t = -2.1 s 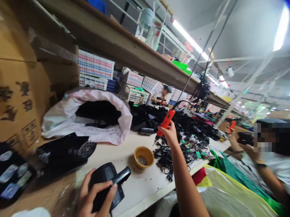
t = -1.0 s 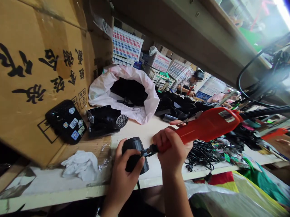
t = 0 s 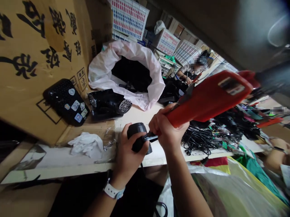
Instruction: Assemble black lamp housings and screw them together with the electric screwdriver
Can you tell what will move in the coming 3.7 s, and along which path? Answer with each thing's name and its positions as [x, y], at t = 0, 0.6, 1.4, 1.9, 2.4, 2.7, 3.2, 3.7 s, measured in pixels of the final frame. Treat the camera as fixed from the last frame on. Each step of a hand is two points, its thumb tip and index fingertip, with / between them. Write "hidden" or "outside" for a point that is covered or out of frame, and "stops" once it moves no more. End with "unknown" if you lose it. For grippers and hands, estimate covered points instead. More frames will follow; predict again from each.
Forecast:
orange electric screwdriver: [204, 101] [226, 108] [240, 104] stops
black lamp housing with bracket: [139, 139] [139, 141] [146, 137] [144, 139] stops
right hand: [156, 114]/[165, 113] [200, 111]/[199, 109] [145, 157]/[152, 118] [160, 125]/[161, 124] [162, 119]/[162, 120] [161, 129]/[159, 129] [151, 139]/[152, 137] [148, 136]/[150, 135]

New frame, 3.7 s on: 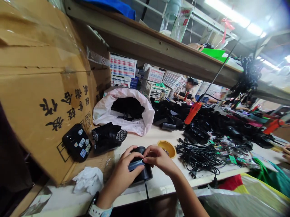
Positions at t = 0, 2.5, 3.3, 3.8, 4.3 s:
orange electric screwdriver: [193, 113] [196, 119] [154, 124] [148, 127] [142, 123]
right hand: [143, 161]/[146, 159] [176, 119]/[178, 123] [160, 131]/[163, 135] [158, 134]/[161, 137] [146, 138]/[151, 140]

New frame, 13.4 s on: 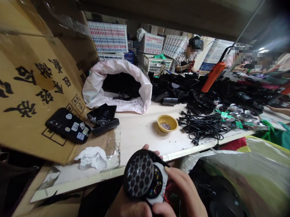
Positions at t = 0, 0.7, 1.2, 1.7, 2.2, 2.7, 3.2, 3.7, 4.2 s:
black lamp housing with honeycomb lens: [145, 178] [140, 188] [145, 158] [148, 164] [151, 168] [152, 169] [147, 163] [146, 164] [146, 166]
left hand: [143, 214]/[143, 154] [125, 171]/[144, 157] [144, 170]/[140, 153] [143, 158]/[135, 144] [147, 165]/[139, 148] [150, 170]/[143, 150] [146, 174]/[134, 148] [148, 174]/[129, 150] [145, 157]/[143, 151]

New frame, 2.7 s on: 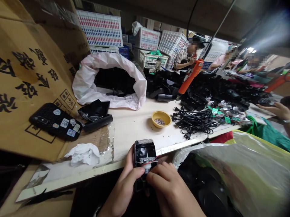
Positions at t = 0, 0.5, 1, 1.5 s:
black lamp housing with honeycomb lens: [145, 163] [140, 158] [139, 158] [139, 161]
left hand: [142, 164]/[136, 145] [138, 167]/[128, 144] [140, 168]/[122, 146] [138, 152]/[137, 146]
right hand: [155, 182]/[145, 184] [165, 179]/[163, 172] [166, 173]/[159, 167] [160, 174]/[151, 174]

